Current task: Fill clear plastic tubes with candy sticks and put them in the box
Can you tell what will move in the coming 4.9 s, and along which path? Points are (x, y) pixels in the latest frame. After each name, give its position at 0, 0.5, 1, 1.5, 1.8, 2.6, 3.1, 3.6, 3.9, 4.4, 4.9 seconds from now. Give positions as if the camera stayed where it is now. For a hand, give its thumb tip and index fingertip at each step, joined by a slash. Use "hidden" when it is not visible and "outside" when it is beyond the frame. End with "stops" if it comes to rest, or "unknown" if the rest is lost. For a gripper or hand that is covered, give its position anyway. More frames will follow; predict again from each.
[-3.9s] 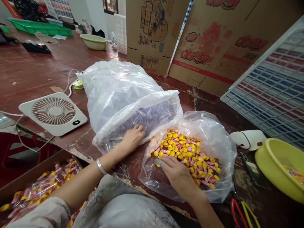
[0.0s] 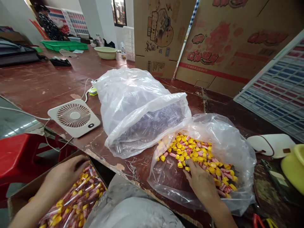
clear plastic tube: hidden hidden (159, 167) (165, 165) (166, 164) (149, 154) (141, 149) (149, 167) (155, 167) (150, 163) (146, 160)
pink candy stick with yellow cap: hidden (187, 172) (167, 161) (166, 157) (167, 156) (150, 151) (141, 148) (149, 166) (155, 166) (150, 162) (146, 159)
clear plastic tube: hidden hidden hidden hidden hidden hidden (151, 145) (158, 166) (167, 170) (160, 165) (154, 161)
pink candy stick with yellow cap: hidden hidden hidden hidden hidden hidden hidden (165, 161) (169, 162) (161, 161) (154, 159)
right hand: (187, 169)/(187, 167) (188, 170)/(191, 172) (169, 165)/(170, 157) (156, 172)/(168, 153) (159, 168)/(168, 152) (189, 156)/(189, 159) (188, 154)/(187, 159) (170, 164)/(170, 162) (162, 170)/(169, 162) (185, 169)/(181, 168) (181, 162)/(182, 162)

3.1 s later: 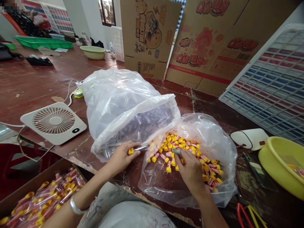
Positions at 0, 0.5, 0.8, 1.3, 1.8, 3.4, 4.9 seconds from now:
clear plastic tube: (131, 153) (138, 170) (143, 170) (139, 167) (135, 163) hidden hidden
pink candy stick with yellow cap: (131, 151) (138, 169) (143, 169) (139, 165) (135, 162) hidden hidden
clear plastic tube: (141, 148) (147, 169) (155, 172) (149, 167) (143, 164) hidden hidden
pink candy stick with yellow cap: hidden (154, 163) (158, 163) (150, 162) (143, 162) hidden hidden
left hand: (141, 150)/(142, 146) (154, 172)/(155, 170) (158, 171)/(160, 175) (138, 138)/(142, 141) (150, 169)/(147, 165) unknown
right hand: (177, 154)/(176, 159) (159, 165)/(159, 163) (152, 172)/(157, 164) (175, 168)/(170, 168) (169, 162)/(170, 162) (178, 157)/(178, 156) (167, 159)/(173, 150)

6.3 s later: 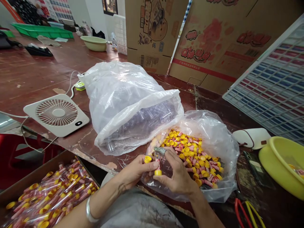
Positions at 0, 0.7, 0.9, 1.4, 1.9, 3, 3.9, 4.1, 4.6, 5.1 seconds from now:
clear tube with yellow-capped candy: (158, 165) (166, 115) (161, 120) (144, 170) (140, 172) hidden hidden hidden hidden hidden
pink candy stick with yellow cap: hidden hidden hidden (166, 156) (162, 162) hidden hidden hidden hidden hidden
clear plastic tube: hidden hidden hidden hidden hidden hidden (144, 147) (145, 154) (155, 160) (162, 162)
left hand: (160, 165)/(155, 172) (168, 121)/(165, 119) (167, 127)/(162, 128) (160, 166)/(167, 158) (154, 165)/(156, 156) (98, 173)/(98, 176) (147, 151)/(147, 147) (151, 160)/(151, 149) (163, 168)/(162, 161) (171, 162)/(169, 159)
right hand: (153, 175)/(156, 157) (186, 160)/(185, 161) (185, 159)/(180, 158) (170, 152)/(168, 150) (148, 175)/(163, 158) (184, 162)/(183, 159) (176, 158)/(169, 157) (175, 155)/(174, 157) (171, 155)/(171, 150) (153, 167)/(163, 154)

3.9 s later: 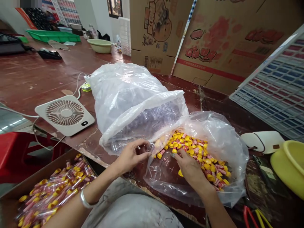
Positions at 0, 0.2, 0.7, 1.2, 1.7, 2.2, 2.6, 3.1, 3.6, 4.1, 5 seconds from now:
clear plastic tube: (148, 148) (149, 155) (158, 162) (166, 164) (159, 163) (153, 162) (155, 167) (161, 162) (154, 155) (149, 149) (140, 170)
pink candy stick with yellow cap: hidden hidden (172, 158) (168, 158) (160, 159) (153, 161) (155, 167) (161, 161) (154, 154) (149, 148) (140, 169)
clear plastic tube: hidden hidden hidden hidden hidden (160, 152) (161, 164) (170, 165) (163, 156) (156, 147) (148, 167)
pink candy stick with yellow cap: hidden hidden hidden hidden hidden (179, 159) (170, 163) (172, 159) (164, 152) (156, 145) (148, 165)
left hand: (151, 153)/(150, 148) (155, 161)/(154, 150) (166, 171)/(166, 163) (175, 165)/(173, 162) (160, 114)/(159, 111) (163, 165)/(167, 156) (167, 173)/(169, 165) (178, 167)/(173, 170) (169, 123)/(173, 124) (165, 154)/(161, 152) (157, 180)/(157, 174)
right hand: (180, 160)/(173, 159) (179, 157)/(178, 159) (175, 157)/(175, 152) (157, 169)/(167, 156) (188, 168)/(188, 170) (185, 162)/(184, 161) (175, 158)/(175, 158) (160, 169)/(171, 158) (200, 161)/(199, 162) (188, 156)/(186, 157) (150, 182)/(155, 164)

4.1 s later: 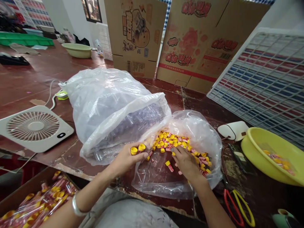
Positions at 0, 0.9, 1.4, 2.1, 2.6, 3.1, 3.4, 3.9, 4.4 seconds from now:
clear plastic tube: (134, 152) (125, 175) hidden hidden hidden hidden hidden hidden hidden
pink candy stick with yellow cap: (134, 151) (125, 174) hidden hidden hidden hidden hidden hidden hidden
clear plastic tube: (142, 149) (133, 171) hidden hidden hidden hidden hidden hidden hidden
pink candy stick with yellow cap: (142, 148) (133, 169) hidden hidden hidden hidden hidden hidden hidden
clear plastic tube: hidden hidden hidden hidden (131, 136) (143, 164) (138, 167) (137, 169) (145, 169)
pink candy stick with yellow cap: hidden hidden hidden hidden hidden (154, 155) (144, 162) (143, 164) (147, 163)
left hand: (150, 154)/(147, 153) (141, 181)/(143, 176) (45, 193)/(42, 194) (130, 129)/(135, 129) (137, 138)/(137, 132) (149, 170)/(152, 159) (149, 178)/(154, 169) (150, 181)/(153, 176) (150, 171)/(146, 177)
right hand: (175, 154)/(173, 154) (138, 185)/(140, 166) unknown

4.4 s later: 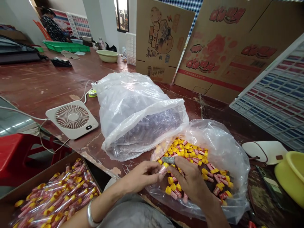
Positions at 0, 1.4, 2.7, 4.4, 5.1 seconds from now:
clear plastic tube: (161, 174) (142, 139) (155, 150) (146, 172) hidden
pink candy stick with yellow cap: (163, 168) (143, 138) (155, 148) (146, 170) hidden
clear tube with yellow-capped candy: hidden hidden (161, 148) (155, 169) hidden
left hand: (166, 178)/(161, 183) (144, 140)/(144, 137) (159, 151)/(161, 149) (165, 178)/(161, 178) unknown
right hand: (169, 169)/(171, 172) (186, 184)/(184, 185) (177, 173)/(186, 157) (146, 190)/(157, 170) (204, 196)/(204, 183)

